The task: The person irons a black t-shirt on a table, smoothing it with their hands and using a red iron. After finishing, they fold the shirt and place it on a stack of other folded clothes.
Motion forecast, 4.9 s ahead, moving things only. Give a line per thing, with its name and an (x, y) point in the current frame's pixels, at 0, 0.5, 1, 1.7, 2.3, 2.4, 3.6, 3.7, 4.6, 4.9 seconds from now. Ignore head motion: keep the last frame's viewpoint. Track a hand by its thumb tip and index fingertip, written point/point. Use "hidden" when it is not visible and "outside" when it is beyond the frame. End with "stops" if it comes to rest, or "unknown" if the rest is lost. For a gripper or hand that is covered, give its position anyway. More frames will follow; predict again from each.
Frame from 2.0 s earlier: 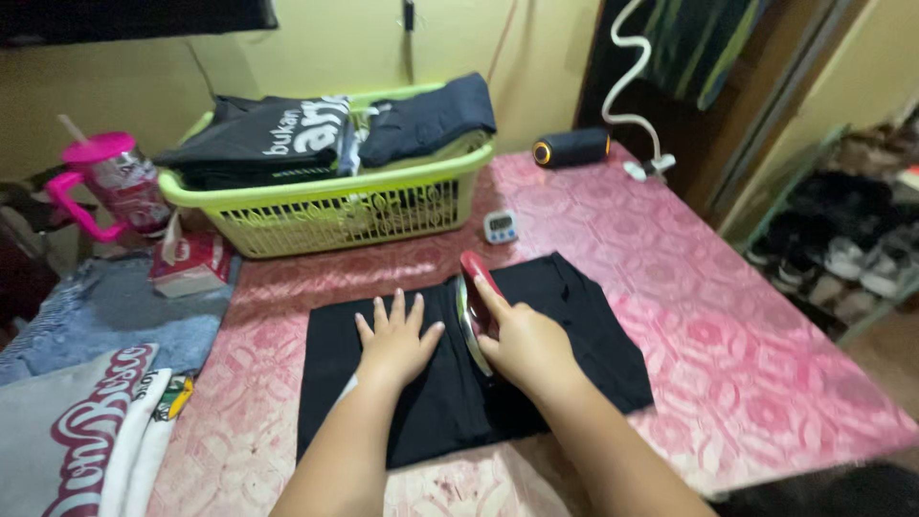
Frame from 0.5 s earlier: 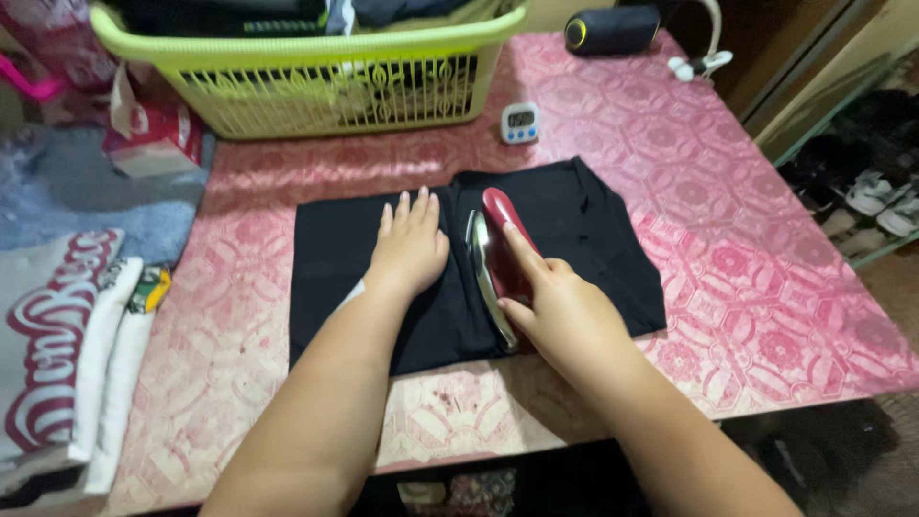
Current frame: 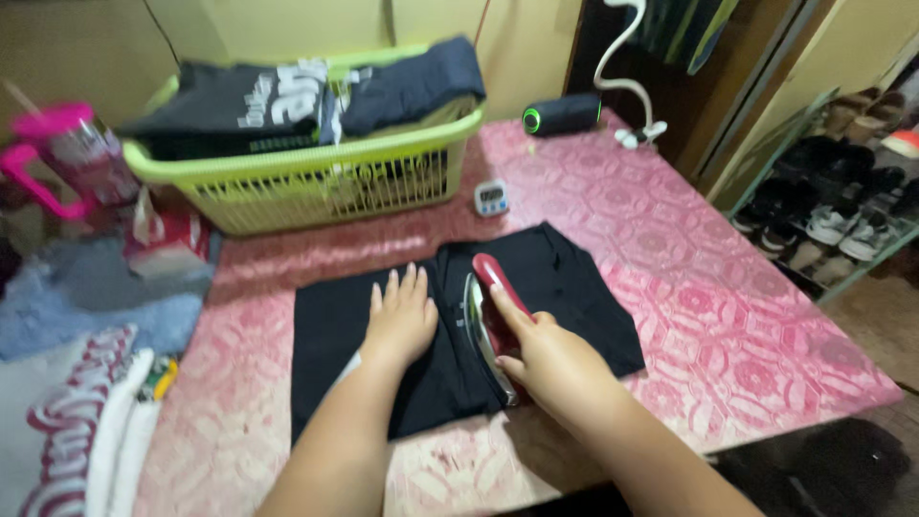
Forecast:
red clothes iron: (494, 325) (486, 281) (523, 334) (525, 326) (511, 283) (518, 292) (550, 317) (546, 299) (543, 277) (563, 302)
right hand: (502, 367)/(498, 285) (490, 312)/(491, 238) (529, 379)/(533, 293) (535, 371)/(535, 282) (512, 318)/(517, 238) (522, 329)/(526, 248) (560, 349)/(558, 262) (556, 333)/(552, 247) (554, 305)/(553, 225) (578, 341)/(570, 257)

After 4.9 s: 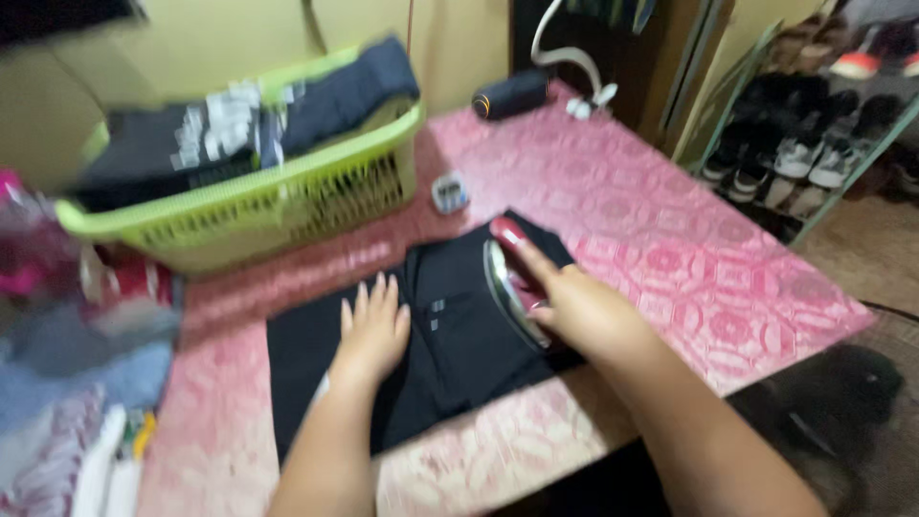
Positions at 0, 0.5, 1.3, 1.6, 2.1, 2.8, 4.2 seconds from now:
red clothes iron: (518, 281) (507, 255) (514, 271) (528, 298) (502, 266) (509, 283) (512, 293)
left hand: (408, 312)/(390, 277) (409, 314)/(390, 279) (411, 316)/(394, 281) (412, 316)/(395, 280) (412, 324)/(394, 287) (415, 319)/(396, 284) (413, 325)/(388, 297)
right hand: (538, 317)/(518, 237) (521, 269)/(518, 207) (524, 291)/(528, 222) (542, 328)/(538, 246) (514, 284)/(512, 217) (517, 305)/(522, 230) (523, 314)/(518, 236)

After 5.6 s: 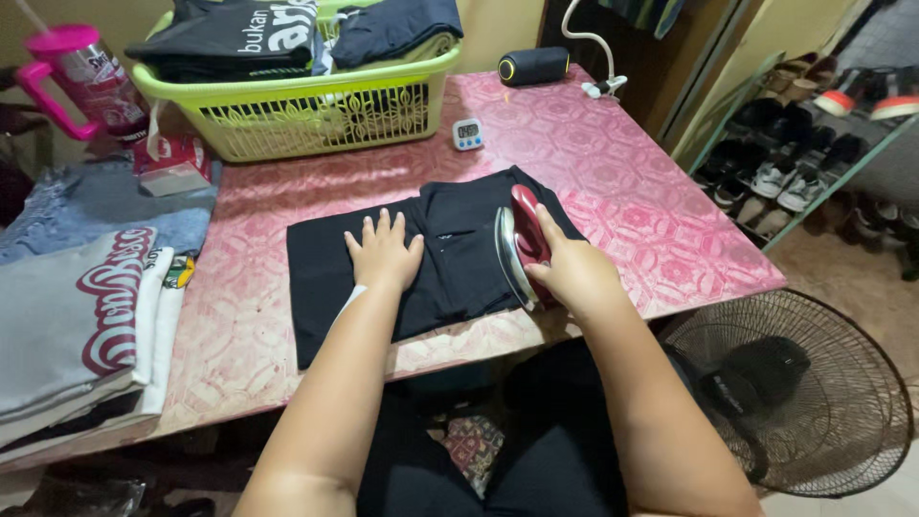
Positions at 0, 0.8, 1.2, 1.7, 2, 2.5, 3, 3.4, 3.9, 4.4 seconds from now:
red clothes iron: (526, 248) (523, 240) (521, 237) (529, 245) (519, 232) (527, 248) (504, 204) (520, 234) (502, 197) (509, 221)
left hand: (419, 237)/(397, 210) (419, 238)/(397, 211) (418, 236)/(396, 211) (416, 235)/(398, 208) (418, 232)/(400, 206) (417, 230)/(400, 206) (424, 236)/(413, 205) (436, 237)/(433, 211) stops
right hand: (528, 271)/(541, 201) (525, 264)/(542, 193) (526, 263)/(544, 191) (535, 273)/(548, 205) (523, 251)/(540, 187) (534, 278)/(551, 207) (511, 214)/(523, 162) (528, 263)/(542, 202) (509, 213)/(521, 159) (515, 242)/(531, 183)

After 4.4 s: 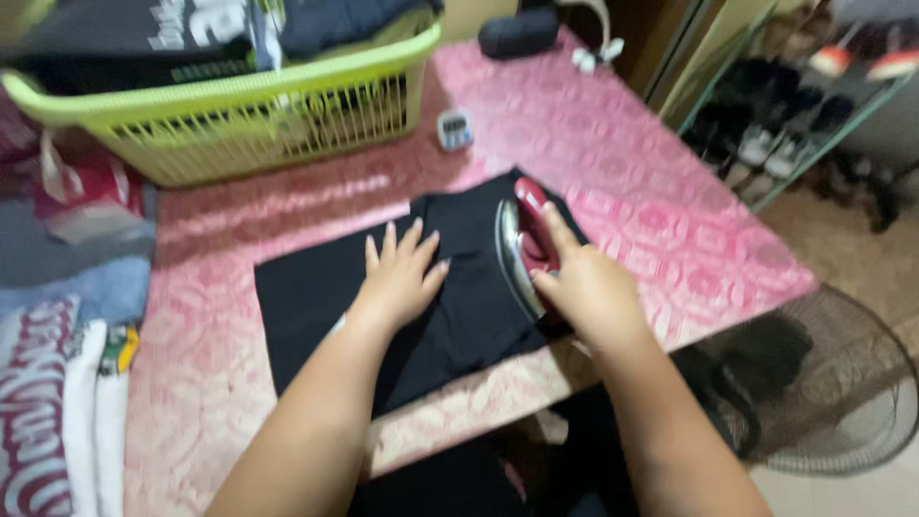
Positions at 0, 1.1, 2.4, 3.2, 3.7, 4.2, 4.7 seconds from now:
red clothes iron: (528, 253) (510, 213) (524, 247) (531, 256) (511, 219) (525, 247) (507, 210)
right hand: (538, 278)/(551, 207) (519, 229)/(528, 163) (534, 270)/(550, 203) (537, 279)/(553, 207) (520, 242)/(534, 174) (533, 267)/(550, 197) (516, 228)/(529, 162)

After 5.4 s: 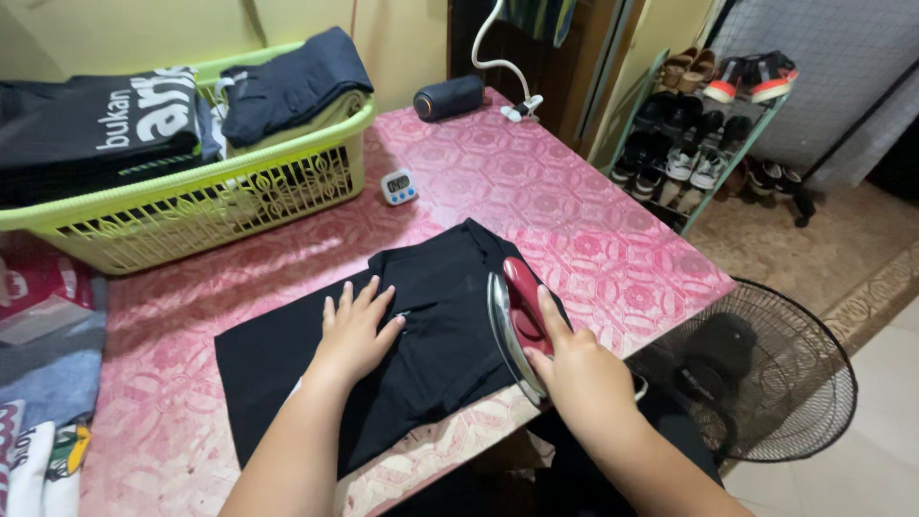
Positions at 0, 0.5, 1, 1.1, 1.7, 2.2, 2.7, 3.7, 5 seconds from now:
red clothes iron: (521, 327) (489, 255) (521, 290) (520, 288) (547, 273) (513, 272) (480, 245) (503, 275) (502, 246)
right hand: (528, 357)/(545, 291) (496, 270)/(502, 215) (526, 313)/(538, 250) (526, 303)/(540, 245) (562, 286)/(562, 233) (527, 294)/(540, 234) (484, 256)/(502, 207) (512, 287)/(519, 232) (511, 260)/(522, 208)

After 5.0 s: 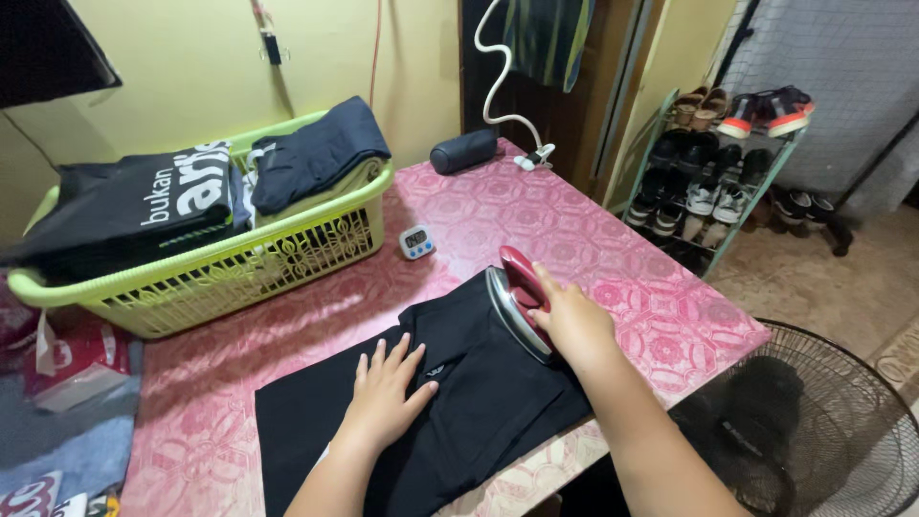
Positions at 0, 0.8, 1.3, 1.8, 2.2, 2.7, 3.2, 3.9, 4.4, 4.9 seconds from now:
red clothes iron: (521, 302) (523, 305) (561, 375) (570, 396) (443, 485) (473, 464) (479, 466) (466, 448) (583, 389) (657, 333)
left hand: (433, 389)/(420, 346) (434, 386)/(419, 346) (432, 377)/(402, 332) (322, 516)/(289, 470) (318, 513)/(291, 470) (320, 512)/(289, 468) (321, 516)/(288, 471) (320, 515)/(289, 473) outside/(249, 495) outside/(255, 512)
right hand: (531, 316)/(540, 263) (535, 315)/(538, 259) (588, 388)/(592, 328) (623, 374)/(599, 355) (485, 447)/(454, 426) (507, 425)/(480, 406) (518, 427)/(491, 410) (496, 426)/(467, 399) (629, 373)/(604, 346) (673, 327)/(684, 293)

